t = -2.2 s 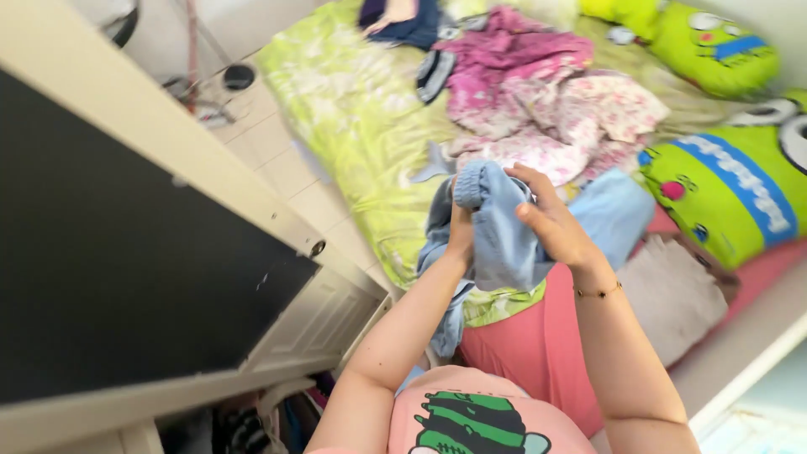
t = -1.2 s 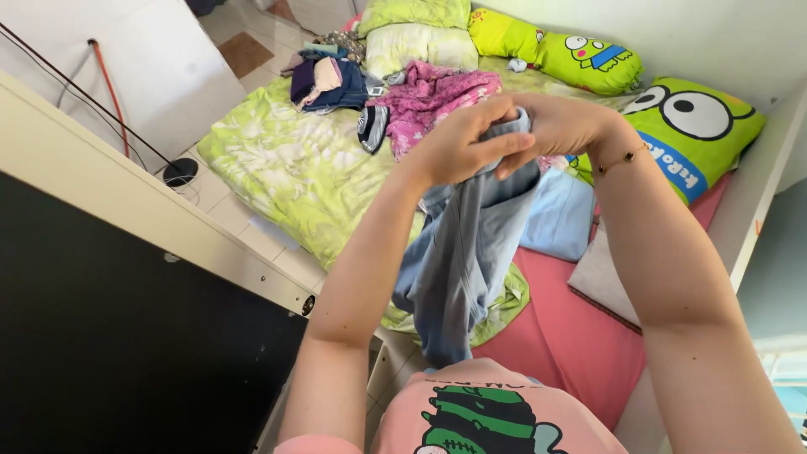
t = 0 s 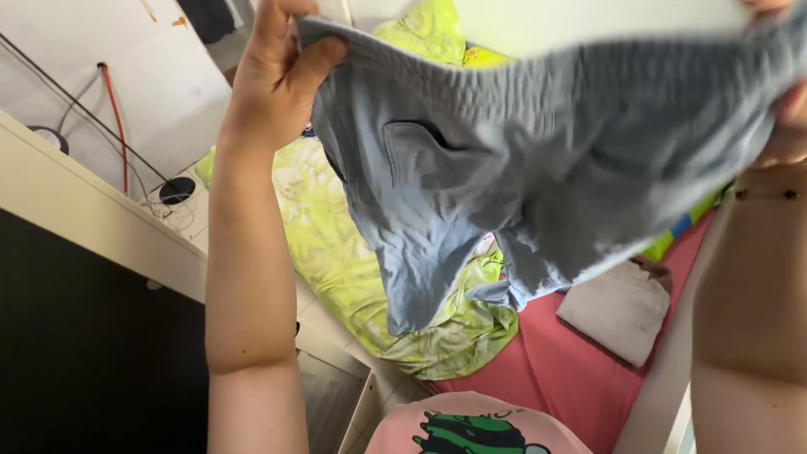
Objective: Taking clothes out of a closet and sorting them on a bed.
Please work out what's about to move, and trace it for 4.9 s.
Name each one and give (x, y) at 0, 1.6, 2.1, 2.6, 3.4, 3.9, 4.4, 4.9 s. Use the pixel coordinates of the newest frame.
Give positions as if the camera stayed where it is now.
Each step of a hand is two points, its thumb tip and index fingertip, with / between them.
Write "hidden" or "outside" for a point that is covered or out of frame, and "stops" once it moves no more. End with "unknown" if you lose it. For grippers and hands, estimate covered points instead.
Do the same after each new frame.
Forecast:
light blue pants: (504, 177) (552, 156) (524, 197) (558, 166) (450, 278) (440, 284) (458, 229) (472, 306)
left hand: (339, 46)/(314, 31) (438, 200)/(463, 209) (463, 193)/(461, 179) (439, 206)/(435, 187) (434, 336)/(434, 332) (427, 298)/(422, 308) (432, 247)/(434, 251) (449, 334)/(436, 337)

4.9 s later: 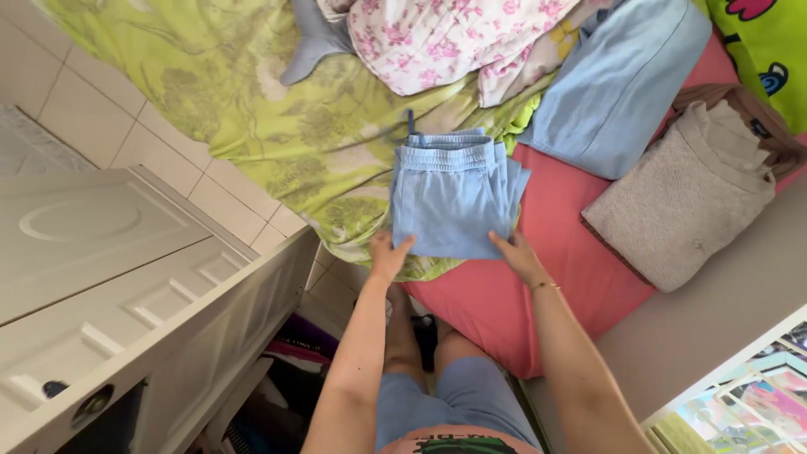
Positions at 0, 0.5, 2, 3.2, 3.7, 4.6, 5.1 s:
light blue pants: (454, 199) (462, 197) (666, 148) stops
navy and maroon clothes bundle: hidden hidden hidden (439, 388) (429, 365) outside outside
left hand: (417, 231)/(401, 226) (433, 200)/(424, 193) (602, 371)/(592, 370) (442, 383)/(461, 367) (425, 365)/(453, 363) outside outside
right hand: (491, 227)/(496, 231) (517, 214)/(519, 208) (627, 410)/(620, 394) (402, 385)/(391, 366) (416, 374)/(401, 357) outside outside

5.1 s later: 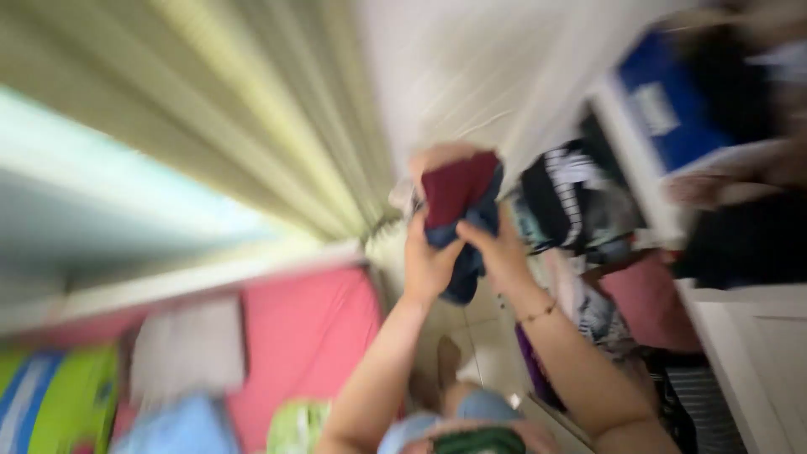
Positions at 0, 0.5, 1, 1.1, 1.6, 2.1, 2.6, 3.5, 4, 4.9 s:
navy and maroon clothes bundle: (459, 214) (296, 262) (299, 276) (299, 276) (299, 276) (299, 276) (299, 276) (299, 276) (299, 276) hidden
mint green folded cloth: hidden hidden hidden hidden outside outside outside (327, 401) (269, 398) hidden
left hand: (461, 238)/(435, 206) (291, 268)/(271, 262) (313, 249)/(282, 251) (336, 225)/(320, 214) (671, 198)/(693, 178) outside outside (351, 409)/(323, 392) outside/(345, 444) outside
right hand: (461, 230)/(471, 202) (288, 260)/(288, 240) (295, 237)/(312, 218) (311, 210)/(326, 192) (677, 178)/(694, 147) outside outside (330, 364)/(320, 401) (340, 404)/(310, 449) outside

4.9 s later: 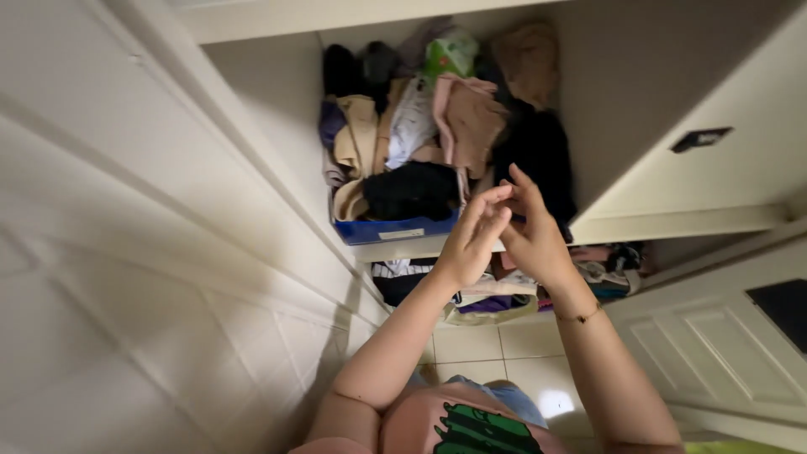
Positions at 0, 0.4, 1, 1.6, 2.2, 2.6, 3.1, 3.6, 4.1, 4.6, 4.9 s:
pink folded underwear: (469, 120) (459, 106) (491, 84) (425, 165) (423, 161) (423, 161) (424, 172) (422, 171) (424, 158) (782, 329) outside
black and pale pink underwear: (523, 158) (523, 158) (523, 158) (523, 158) (495, 174) (500, 150) (490, 142) (516, 110) (470, 154) outside outside
left hand: (495, 211)/(505, 193) (434, 190)/(420, 168) (408, 167)/(408, 147) (402, 173)/(410, 162) (403, 164)/(397, 144) (405, 172)/(420, 166) (409, 178)/(418, 164) (404, 173)/(415, 158) (422, 189)/(446, 165) (693, 333)/(729, 362) outside
right hand: (492, 222)/(510, 169) (425, 149)/(473, 94) (469, 130)/(478, 95) (490, 217)/(512, 150) (493, 209)/(502, 149) (491, 178)/(509, 137) (455, 170)/(503, 130) (506, 129)/(523, 102) (464, 204)/(466, 157) (713, 372)/(774, 364) outside

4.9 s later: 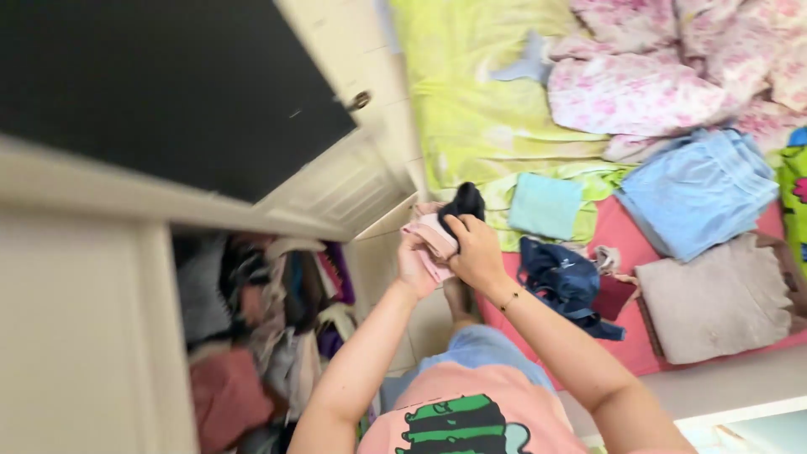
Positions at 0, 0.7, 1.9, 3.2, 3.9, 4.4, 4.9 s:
pink folded underwear: (426, 227) (578, 199) hidden hidden hidden hidden hidden
black and pale pink underwear: (454, 217) (584, 232) stops
bundle of beige, grey and burgundy clothes: hidden hidden outside outside outside (503, 192) (568, 172)
left hand: (421, 230)/(443, 213) (498, 182)/(474, 175) outside outside outside (406, 183)/(448, 156) (530, 172)/(523, 171)
right hand: (443, 251)/(442, 219) (514, 218)/(525, 186) outside outside outside (482, 264)/(488, 254) (551, 219)/(552, 194)

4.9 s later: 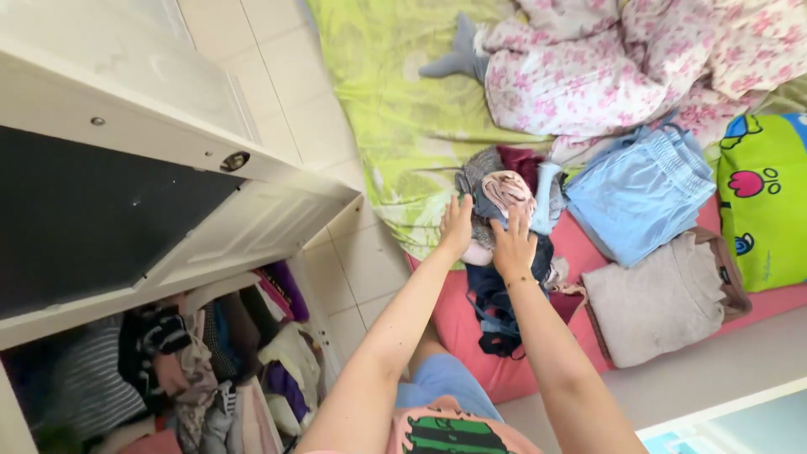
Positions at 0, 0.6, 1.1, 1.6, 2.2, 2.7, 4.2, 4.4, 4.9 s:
bundle of beige, grey and burgundy clothes: (507, 195) (496, 219) stops
black clothes bundle with dotted sock: outside outside outside outside outside outside outside (420, 209) (531, 127)
left hand: (467, 196)/(462, 189) (219, 304)/(235, 251) outside outside outside outside (267, 339)/(279, 306) (404, 207)/(413, 176) (489, 178)/(474, 144)
right hand: (495, 241)/(493, 216) (243, 331)/(216, 317) outside outside outside outside outside (480, 339)/(461, 303) (513, 191)/(535, 154)

